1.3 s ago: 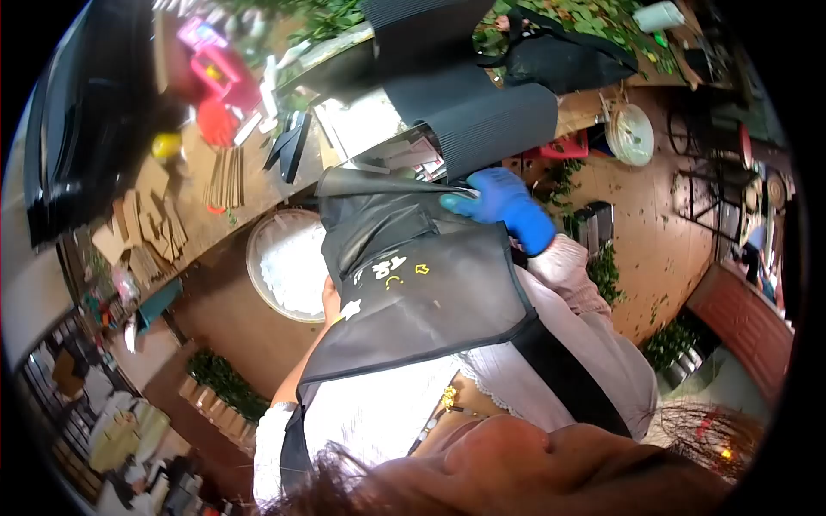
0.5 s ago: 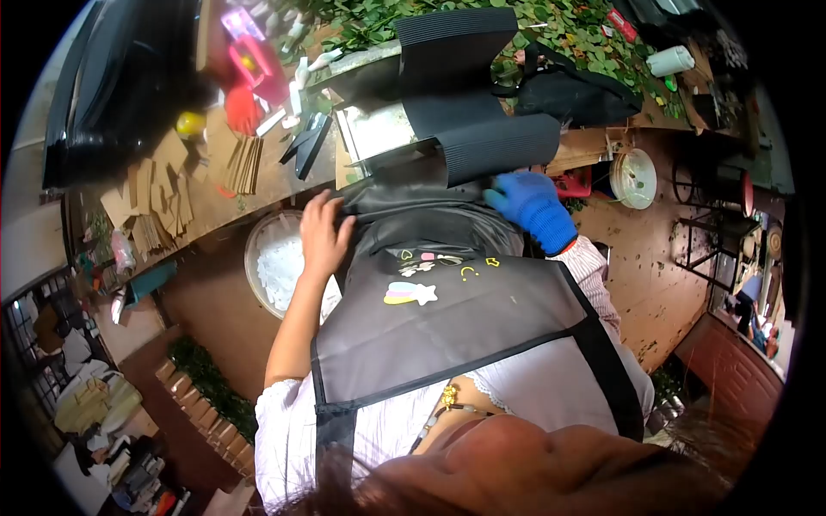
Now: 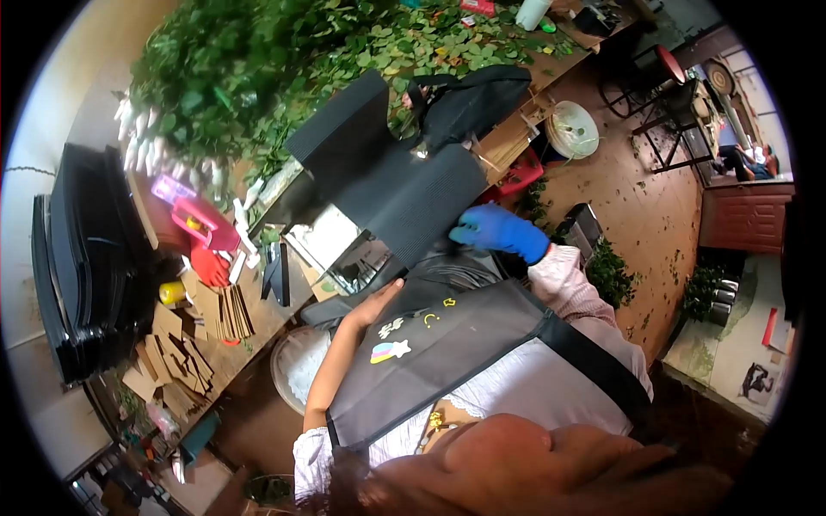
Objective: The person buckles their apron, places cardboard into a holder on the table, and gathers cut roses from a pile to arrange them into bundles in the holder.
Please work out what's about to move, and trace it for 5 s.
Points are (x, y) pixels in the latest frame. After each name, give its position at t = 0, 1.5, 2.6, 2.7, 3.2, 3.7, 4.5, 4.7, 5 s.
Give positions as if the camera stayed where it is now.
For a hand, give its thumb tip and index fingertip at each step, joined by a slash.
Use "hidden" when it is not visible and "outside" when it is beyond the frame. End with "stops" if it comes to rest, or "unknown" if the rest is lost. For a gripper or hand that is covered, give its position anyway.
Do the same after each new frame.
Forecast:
black waist bag: (471, 106) (607, 104) (532, 331) (526, 336) (528, 320) hidden hidden hidden hidden
left hand: (401, 280)/(400, 283) (407, 288)/(406, 271) (346, 409)/(351, 411) (350, 416)/(355, 417) (356, 417)/(357, 417) (362, 400)/(358, 395) (363, 413)/(359, 401) (346, 409)/(346, 397) (318, 388)/(318, 383)
right hand: (458, 239)/(462, 232) (663, 83)/(660, 71) (546, 341)/(536, 339) (550, 343)/(534, 357) (571, 327)/(556, 331) (556, 308)/(530, 305) (447, 261)/(426, 285) (447, 257)/(426, 281) (458, 242)/(442, 261)

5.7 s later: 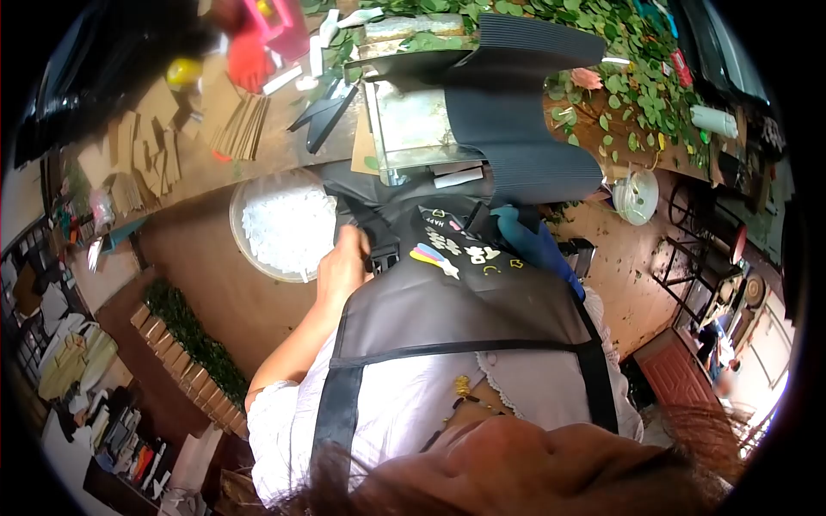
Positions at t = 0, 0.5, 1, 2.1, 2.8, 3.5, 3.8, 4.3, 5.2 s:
left hand: (379, 260)/(365, 243) (372, 294)/(375, 288) (340, 250)/(345, 229) (261, 244)/(274, 248) (419, 243)/(424, 238) (416, 254)/(408, 234) (426, 265)/(422, 240) (271, 188)/(282, 203) (365, 259)/(355, 266)
right hand: (500, 225)/(488, 219) (495, 223)/(478, 228) (491, 218)/(475, 221) (452, 256)/(442, 252) (467, 234)/(455, 244) (452, 240)/(447, 248) (446, 240)/(442, 248) (498, 240)/(477, 230) (521, 241)/(527, 238)

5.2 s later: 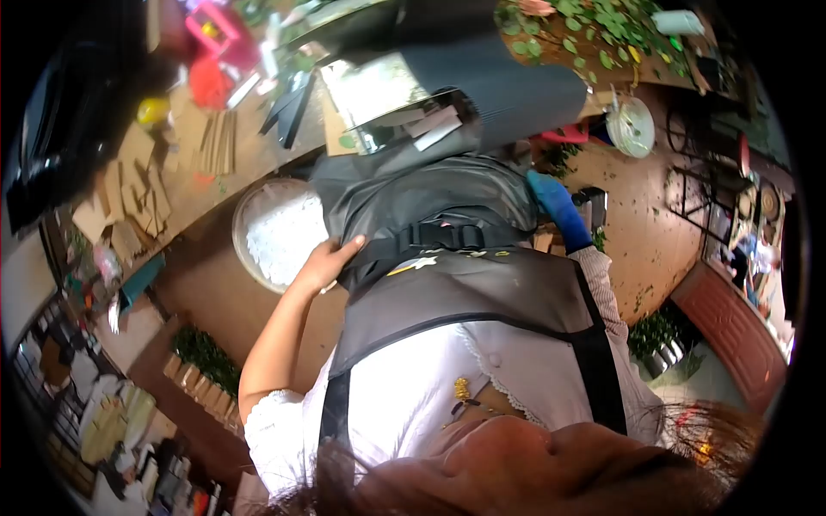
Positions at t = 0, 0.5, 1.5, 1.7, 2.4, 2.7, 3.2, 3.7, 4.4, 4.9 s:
black corrugated wrapping sheet: (471, 62) (471, 62) (471, 62) (471, 62) (471, 62) (471, 62) (471, 62) (392, 72) (396, 69) (384, 46)
left hand: (361, 238)/(354, 250) (343, 232)/(347, 239) (364, 182)/(348, 167) (424, 222)/(419, 203) (430, 178)/(418, 173) (434, 228)/(454, 209) (367, 135)/(367, 144) (283, 138)/(290, 138) (393, 98)/(378, 53) (371, 81)/(382, 52)
right hand: (524, 186)/(530, 183) (489, 153)/(504, 156) (518, 210)/(527, 195) (460, 205)/(463, 184) (466, 178)/(477, 173) (526, 183)/(536, 178) (548, 132)/(562, 60) (365, 113)/(361, 117) (423, 130)/(398, 76) (429, 108)/(428, 89)

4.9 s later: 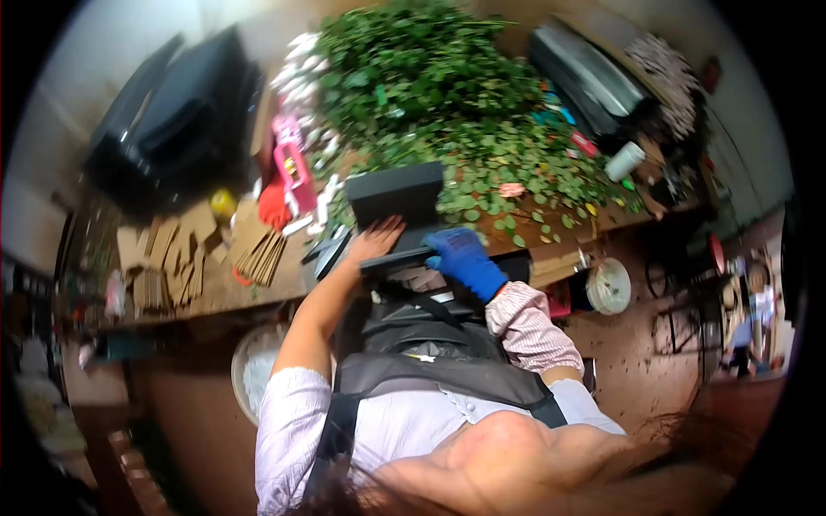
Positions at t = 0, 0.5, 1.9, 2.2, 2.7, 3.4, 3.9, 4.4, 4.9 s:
black corrugated wrapping sheet: (403, 222) (405, 223) (407, 231) (405, 234) (396, 216) (384, 187) (380, 180) (379, 180) (386, 187)
left hand: (390, 245)/(401, 224) (397, 249)/(403, 223) (404, 256)/(399, 221) (404, 259)/(400, 224) (394, 240)/(389, 205) (377, 218)/(384, 182) (327, 168)/(326, 164) (283, 125)/(266, 107) (268, 109)/(256, 108)
right hand: (429, 260)/(429, 247) (425, 264)/(429, 247) (426, 272)/(411, 261) (426, 275)/(412, 260) (415, 244)/(398, 228) (376, 215)/(361, 194) (382, 223)/(366, 203) (381, 209)/(368, 205) (388, 218)/(373, 215)

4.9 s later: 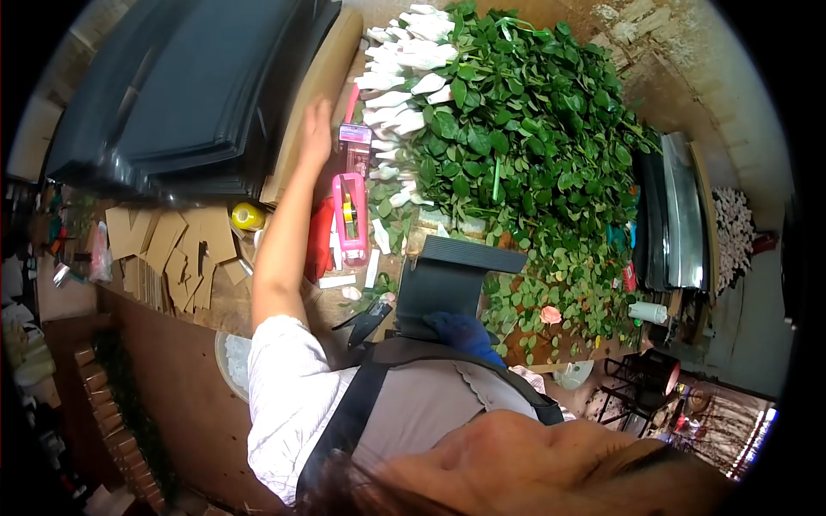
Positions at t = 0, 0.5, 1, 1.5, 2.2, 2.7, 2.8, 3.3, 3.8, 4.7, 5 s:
black corrugated wrapping sheet: (449, 286) (448, 284) (449, 279) (559, 403) (452, 280) (450, 283) (451, 283) (452, 281) (451, 285) (460, 268) (468, 271)
small brown cardboard piece: hidden hidden hidden hidden hidden hidden hidden hidden (279, 277) (279, 277) (285, 257)
stack of large brown paper sheets: (316, 97) (328, 119) (316, 116) (313, 128) stops
left hand: (340, 112)/(322, 96) (321, 188)/(291, 179) (295, 211)/(273, 209) outside outside unknown
right hand: (440, 331)/(427, 316) (435, 343)/(428, 317) (435, 341)/(429, 315) (431, 356)/(432, 327) (438, 345)/(431, 319) (436, 341)/(429, 316) (438, 341)/(432, 316) (437, 342)/(430, 319) (428, 347)/(427, 321) (317, 317)/(306, 295) (293, 287)/(290, 245)

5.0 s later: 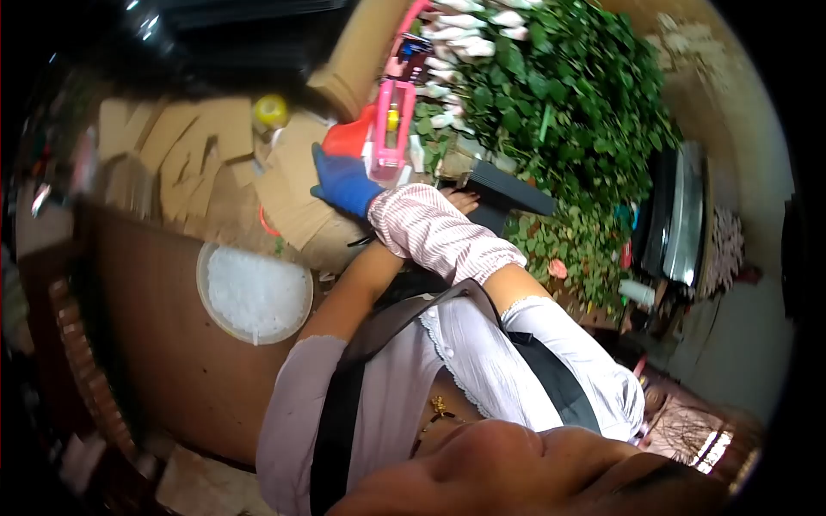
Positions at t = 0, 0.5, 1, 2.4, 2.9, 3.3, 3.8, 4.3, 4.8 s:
black corrugated wrapping sheet: (494, 206) (488, 224) (482, 224) (470, 224) stops
small brown cardboard piece: (305, 161) (454, 220) (452, 219) (447, 220) (450, 217) stops
bunch of leafy roses with white capped buds: hidden hidden hidden (634, 25) (581, 145) (573, 184) (580, 196) stops
left hand: (469, 227)/(483, 199) (462, 228)/(475, 207) (450, 214)/(462, 208) (456, 228)/(464, 215) (455, 241)/(471, 219) stops
right hand: (312, 192)/(317, 146) (466, 242)/(468, 231) (457, 234)/(461, 239) (642, 37)/(643, 25) (575, 148)/(575, 128) (565, 190)/(564, 170) (541, 220)/(549, 211) (560, 176)/(562, 169) (576, 187)/(582, 164)

